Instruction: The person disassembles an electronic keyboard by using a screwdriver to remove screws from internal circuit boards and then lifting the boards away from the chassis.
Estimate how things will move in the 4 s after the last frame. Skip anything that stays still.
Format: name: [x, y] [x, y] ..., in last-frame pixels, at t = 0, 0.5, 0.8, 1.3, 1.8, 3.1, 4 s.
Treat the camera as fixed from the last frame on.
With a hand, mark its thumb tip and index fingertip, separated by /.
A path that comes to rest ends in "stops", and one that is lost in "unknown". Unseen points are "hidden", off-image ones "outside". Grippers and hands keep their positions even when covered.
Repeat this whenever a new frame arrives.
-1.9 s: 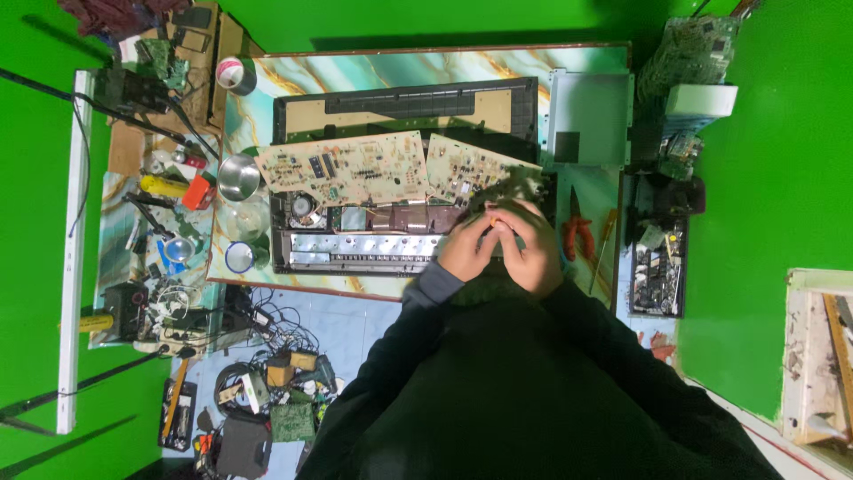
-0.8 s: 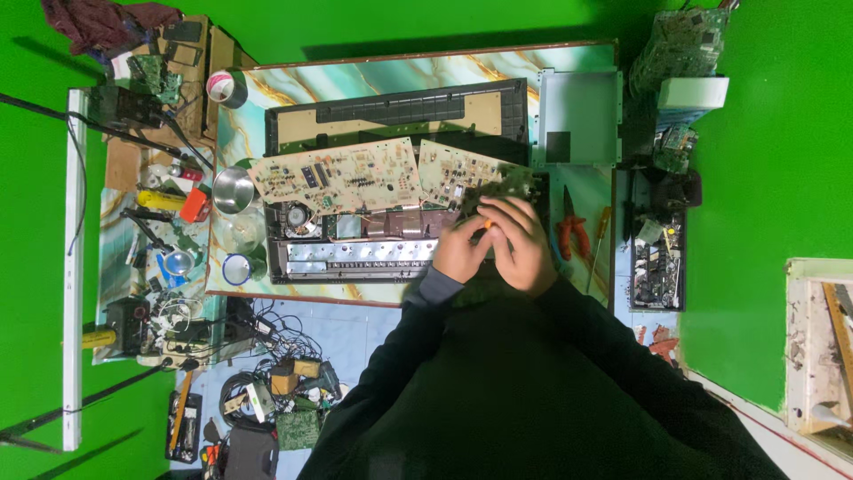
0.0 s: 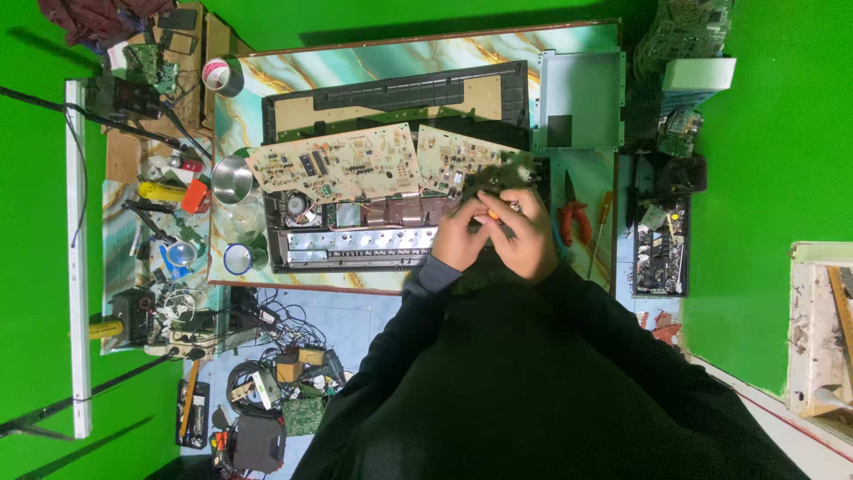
right hand: [485, 219]/[484, 195] [489, 212]/[485, 193] [491, 214]/[488, 196] [489, 217]/[485, 194] [490, 209]/[495, 187] [488, 210]/[501, 188] [501, 211]/[492, 193]

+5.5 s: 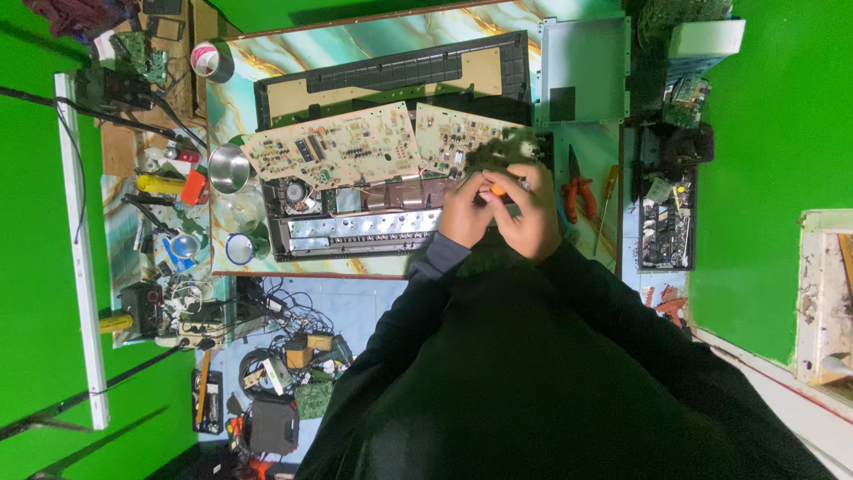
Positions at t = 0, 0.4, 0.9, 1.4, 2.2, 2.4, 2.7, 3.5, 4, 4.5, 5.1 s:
orange-handled screwdriver: [497, 191] [489, 190] [490, 182] [490, 187] [457, 206] [452, 200] [452, 195] [439, 174] [465, 149] [480, 164] [465, 188]
left hand: [496, 195]/[494, 178] [494, 195]/[491, 181] [494, 193]/[493, 179] [488, 193]/[491, 175] [486, 199]/[490, 192] [485, 199]/[490, 192] [486, 188]/[488, 187] [472, 174]/[477, 184] [467, 189]/[476, 195] [477, 206]/[479, 220] [462, 232]/[472, 232]
right hand: [491, 196]/[492, 173] [485, 198]/[487, 176] [494, 187]/[490, 167] [486, 194]/[489, 172] [498, 195]/[500, 189] [489, 200]/[500, 200] [488, 194]/[497, 197] [495, 194]/[500, 195] [496, 197]/[501, 192] [497, 211]/[496, 206] [477, 238]/[476, 231]

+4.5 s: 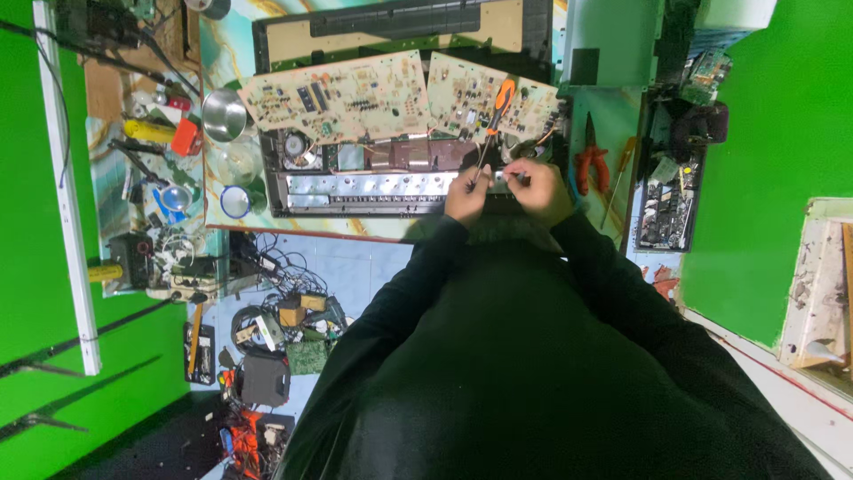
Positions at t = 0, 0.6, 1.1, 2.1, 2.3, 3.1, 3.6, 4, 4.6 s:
orange-handled screwdriver: [493, 127] [477, 151] [424, 222] [425, 289] [418, 293] [259, 315] [197, 320] [171, 299] [128, 214]
left hand: [487, 171]/[487, 186] [470, 197]/[480, 197] [422, 268]/[428, 258] [430, 334]/[443, 332] [426, 336]/[440, 332] [275, 352]/[293, 346] [217, 358]/[231, 350] [195, 334]/[207, 330] [160, 249]/[169, 243]
right hand: [508, 177]/[508, 171] [486, 203]/[486, 196] [427, 271]/[433, 264] [440, 343]/[443, 335] [439, 344]/[439, 339] [293, 351]/[294, 344] [228, 358]/[232, 350] [191, 337]/[195, 331] [158, 252]/[159, 243]

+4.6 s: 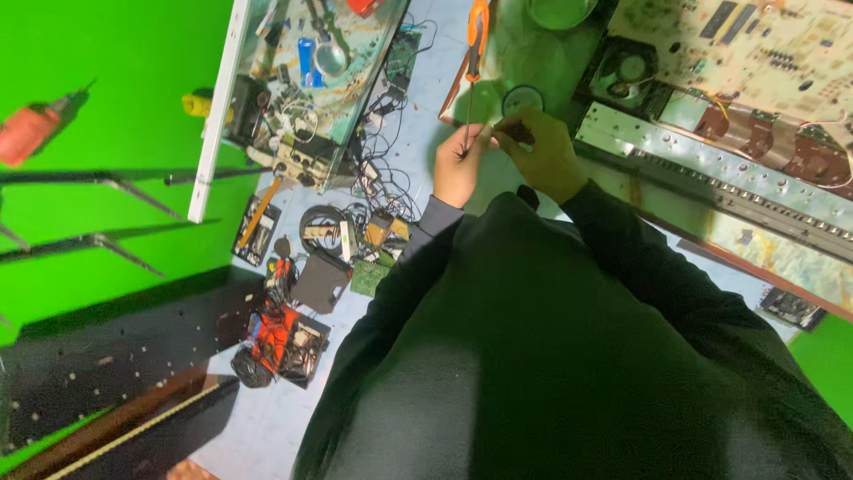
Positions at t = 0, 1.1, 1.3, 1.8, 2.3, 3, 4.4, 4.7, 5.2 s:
orange-handled screwdriver: [473, 72] outside outside [576, 15] [607, 121] [724, 321] outside outside outside
left hand: [488, 133]/[494, 129] [526, 21]/[534, 36] [519, 13]/[527, 43] [513, 36]/[527, 32] [549, 97]/[568, 86] [682, 233]/[713, 229] outside outside outside
right hand: [499, 138]/[503, 127] [539, 39]/[548, 22] [543, 43]/[548, 24] [519, 24]/[523, 26] [565, 92]/[570, 89] [700, 259]/[707, 261] outside outside outside

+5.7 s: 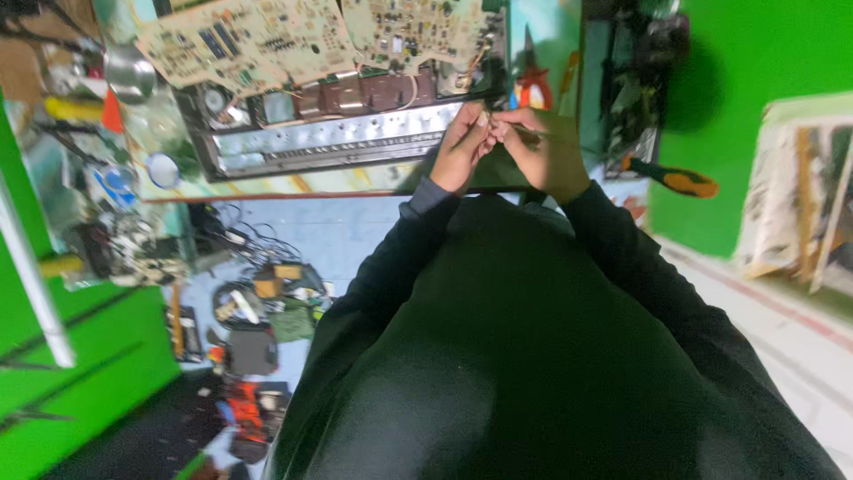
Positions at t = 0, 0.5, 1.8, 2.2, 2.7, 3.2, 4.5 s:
orange-handled screwdriver: [624, 163] [705, 116] outside outside outside outside outside
shorter beige and green circuit board: [413, 27] [413, 27] [413, 27] [413, 27] [450, 21] [454, 46] [476, 50]
left hand: [484, 119]/[491, 117] [529, 139]/[525, 125] [523, 113]/[527, 110] [513, 60]/[510, 63] outside/[474, 9] [484, 35]/[443, 60] [487, 88]/[452, 112]
right hand: [502, 129]/[499, 120] [556, 134]/[551, 127] [559, 92]/[552, 88] [541, 36]/[538, 33] outside outside [497, 19]/[497, 13]

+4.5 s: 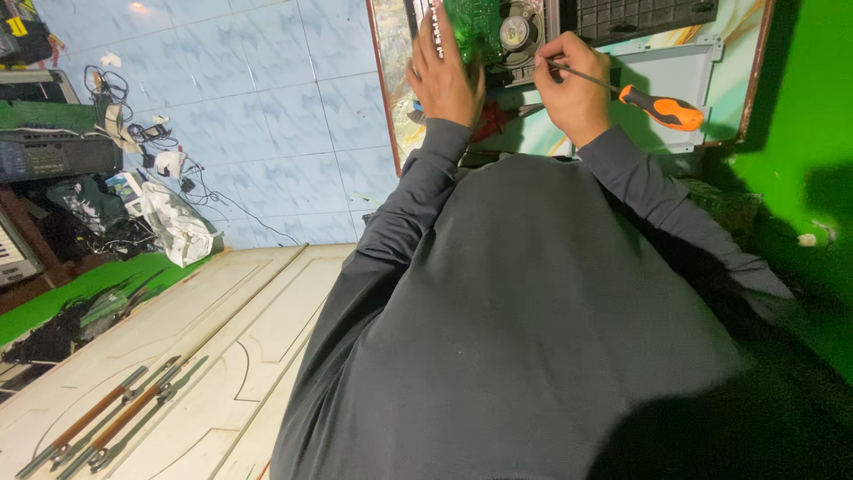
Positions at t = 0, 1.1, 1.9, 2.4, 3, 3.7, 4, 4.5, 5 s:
orange-handled screwdriver: [624, 93] [598, 72] [590, 59] [565, 73] [568, 24] [563, 31] [564, 27] [571, 31] [564, 35]
shorter beige and green circuit board: [472, 27] outside stops
left hand: [474, 59]/[435, 12] [539, 85]/[532, 68] [541, 81]/[536, 66] [568, 63]/[565, 6] [568, 39]/[573, 5] [562, 45]/[562, 25] [558, 44]/[564, 23] [563, 52]/[565, 34] [552, 55]/[557, 27]
right hand: [538, 58]/[544, 57] [550, 58]/[554, 56] [547, 53]/[553, 52] [564, 85]/[565, 71] [614, 29]/[610, 5] [566, 21]/outside [569, 17]/outside [566, 29]/outside [561, 59]/[570, 8]

